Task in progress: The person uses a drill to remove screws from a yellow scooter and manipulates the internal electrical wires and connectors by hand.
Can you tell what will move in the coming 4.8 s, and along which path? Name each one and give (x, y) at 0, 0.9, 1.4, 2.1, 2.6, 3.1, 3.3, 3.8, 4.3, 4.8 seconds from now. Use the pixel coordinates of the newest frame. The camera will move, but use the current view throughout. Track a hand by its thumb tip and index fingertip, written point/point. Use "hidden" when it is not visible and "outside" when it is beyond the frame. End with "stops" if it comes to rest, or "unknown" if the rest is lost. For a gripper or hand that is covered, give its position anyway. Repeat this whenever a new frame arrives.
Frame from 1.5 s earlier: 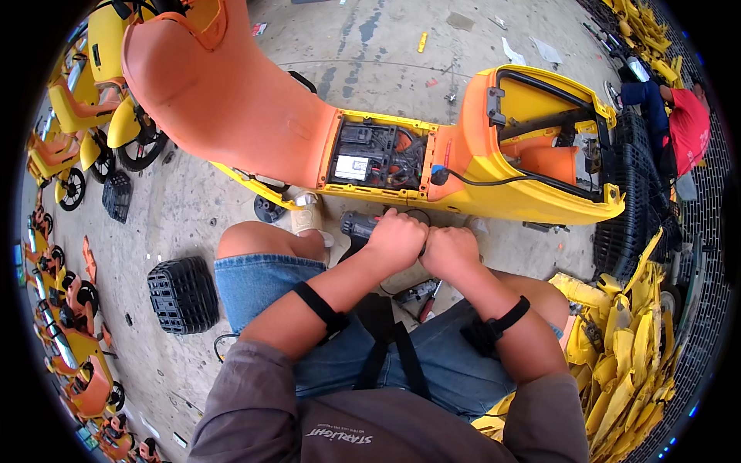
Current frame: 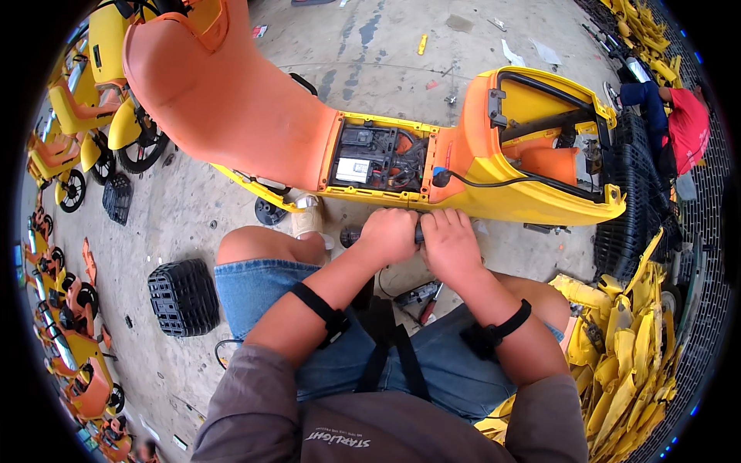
dark gray cordless drill: (380, 235) (378, 232) (375, 232) (374, 232) (376, 229) (335, 205) (331, 200) (327, 227) (337, 223) (349, 196)
metal socket bit: hidden hidden (441, 230) (436, 223) (436, 216) (434, 246) hidden hidden hidden hidden
left hand: (414, 243)/(406, 233) (411, 239)/(405, 228) (407, 237)/(400, 227) (408, 234)/(401, 224) (407, 232)/(399, 217) (361, 180)/(348, 169) (346, 181)/(336, 169) (335, 223)/(331, 205) (343, 217)/(338, 205) (361, 182)/(352, 167)
right hand: (430, 239)/(430, 225) (423, 241)/(431, 224) (414, 230)/(423, 226) (414, 225)/(419, 222) (419, 213)/(424, 218) (439, 240)/(442, 243) (431, 249)/(437, 247) (406, 233)/(416, 226) (408, 239)/(411, 234) (421, 215)/(423, 207)

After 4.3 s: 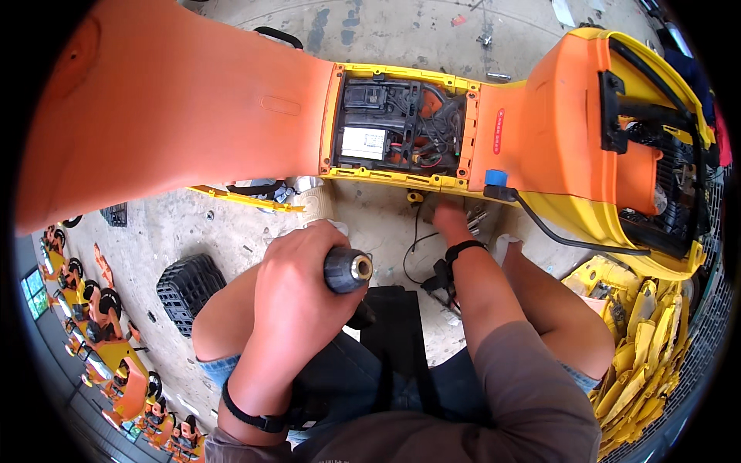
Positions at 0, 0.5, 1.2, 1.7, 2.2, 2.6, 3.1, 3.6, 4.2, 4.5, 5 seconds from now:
dark gray cordless drill: (343, 281) (354, 252) (430, 294) (444, 298) (438, 300) (432, 284) (425, 293) (423, 281) (435, 300) stops
thin screwdriver bit: hidden (464, 233) (531, 315) (494, 335) (473, 334) (395, 225) (344, 265) (375, 236) (374, 267) (406, 247) (392, 251)
left hand: (350, 266)/(341, 254) (372, 230)/(355, 204) (449, 278)/(436, 255) (467, 288)/(452, 263) (467, 289)/(451, 262) (452, 265)/(439, 257) (442, 280)/(428, 275) (441, 259)/(426, 253) (452, 294)/(437, 291) (463, 298)/(447, 290) (453, 293)/(435, 295)
right hand: (436, 211)/(439, 203) (468, 264)/(471, 249) (490, 335)/(499, 308) (469, 354)/(500, 309) (468, 353)/(486, 316) (449, 303)/(450, 259) (433, 314)/(457, 237) (433, 311)/(448, 257) (441, 317)/(446, 288) stops

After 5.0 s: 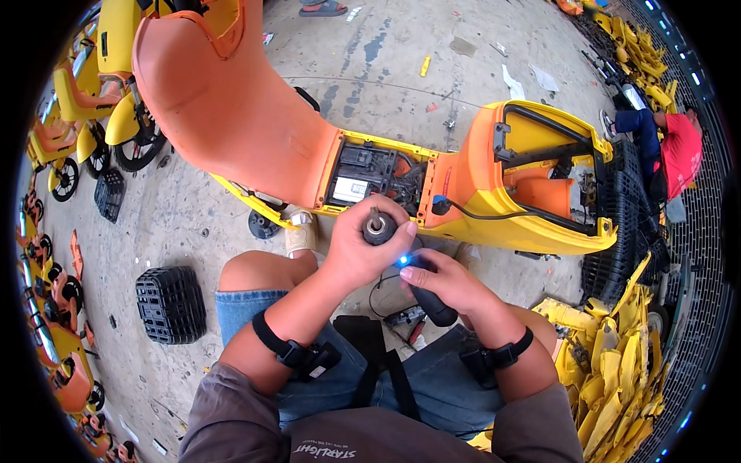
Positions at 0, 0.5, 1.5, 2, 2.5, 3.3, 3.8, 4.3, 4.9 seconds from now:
right hand: (403, 271)/(403, 271) (403, 268)/(403, 272) (390, 271)/(400, 252) (396, 263)/(396, 251) (398, 264)/(397, 251) (395, 266)/(398, 251) stops

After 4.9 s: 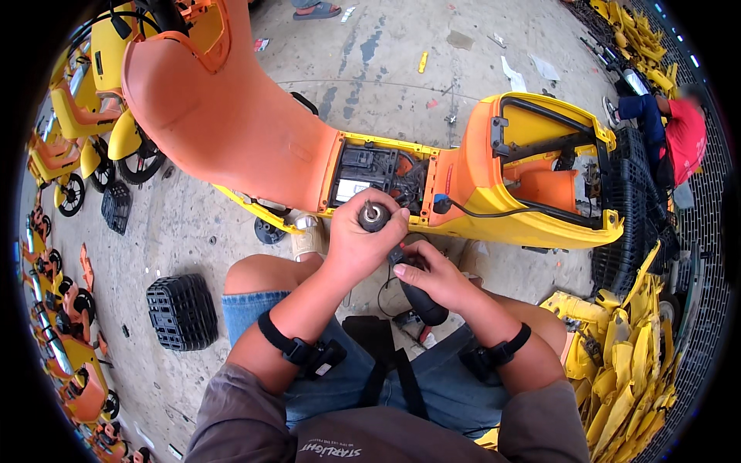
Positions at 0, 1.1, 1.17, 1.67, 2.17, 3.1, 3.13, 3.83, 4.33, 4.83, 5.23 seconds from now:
dark gray cordless drill: (391, 248) (388, 246) (387, 245) (387, 239) (407, 234) (408, 171) (408, 168) (403, 153) (400, 146) (395, 146) (384, 152)
thin screwdriver bit: (370, 210) (353, 200) (350, 200) (351, 193) (315, 192) hidden hidden hidden hidden hidden hidden
left hand: (404, 214)/(396, 216) (391, 198)/(387, 208) (391, 196)/(386, 206) (389, 191)/(384, 200) (344, 177)/(369, 187) (213, 183)/(216, 167) (212, 186)/(216, 169) (223, 190)/(223, 168) (222, 201)/(222, 170) (230, 194)/(234, 160) (233, 193)/(239, 158)
right hand: (396, 268)/(401, 257) (382, 272)/(391, 281) (382, 271)/(390, 281) (380, 266)/(389, 279) (427, 251)/(390, 251) (395, 175)/(398, 180) (395, 171)/(398, 176) (391, 157)/(399, 165) (387, 149)/(400, 154) (378, 139)/(386, 146) (372, 140)/(375, 147)

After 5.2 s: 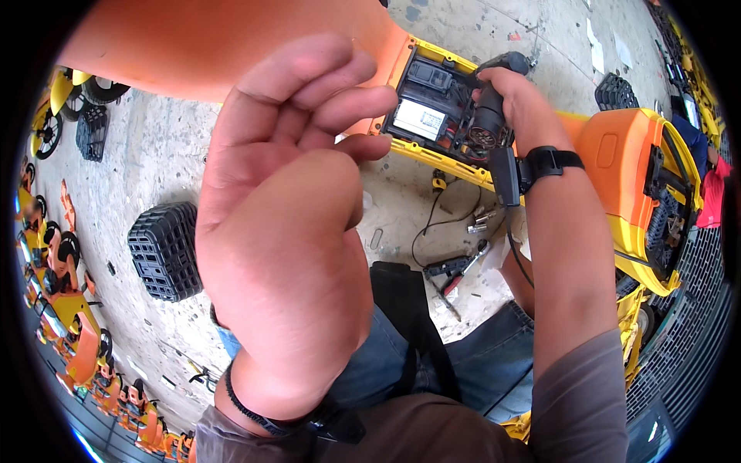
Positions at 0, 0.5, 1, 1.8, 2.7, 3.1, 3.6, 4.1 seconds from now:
dark gray cordless drill: (492, 90) (493, 82) (495, 82) (486, 79) (489, 83) (486, 106) (477, 103) (481, 95)
yellow and orange scooter: (446, 110) (446, 110) (446, 110) (446, 110) (446, 110) (509, 141) (517, 140) (535, 137)
left hand: (290, 170)/(297, 61) (316, 165)/(324, 48) (301, 167)/(311, 46) (535, 6)/(516, 5) (499, 24)/(490, 10) unknown
right hand: (483, 70)/(476, 77) (472, 79)/(478, 85) (481, 87)/(484, 95) (483, 91)/(488, 96) (491, 106)/(494, 112) (484, 125)/(481, 129) (482, 121)/(478, 118) (487, 107)/(484, 103)

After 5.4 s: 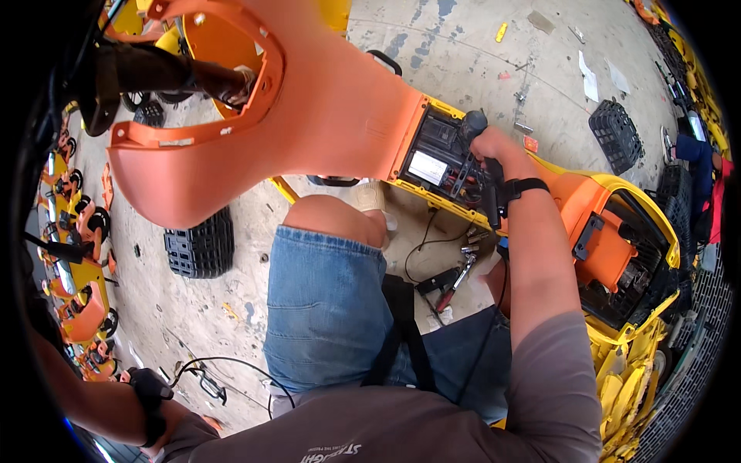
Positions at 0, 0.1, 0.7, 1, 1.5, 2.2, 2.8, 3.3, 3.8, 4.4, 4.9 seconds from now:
dark gray cordless drill: (477, 137) (479, 136) (467, 144) (461, 147) (459, 151) (463, 152) (465, 153) (470, 151) stops
yellow and orange scooter: (449, 164) (445, 163) (465, 167) stops
right hand: (474, 150)/(477, 156) (473, 148)/(478, 154) (464, 147)/(466, 148) (452, 156)/(452, 158) (447, 172)/(458, 168) (452, 172)/(465, 166) (452, 170)/(462, 169) (455, 169)/(465, 166) stops

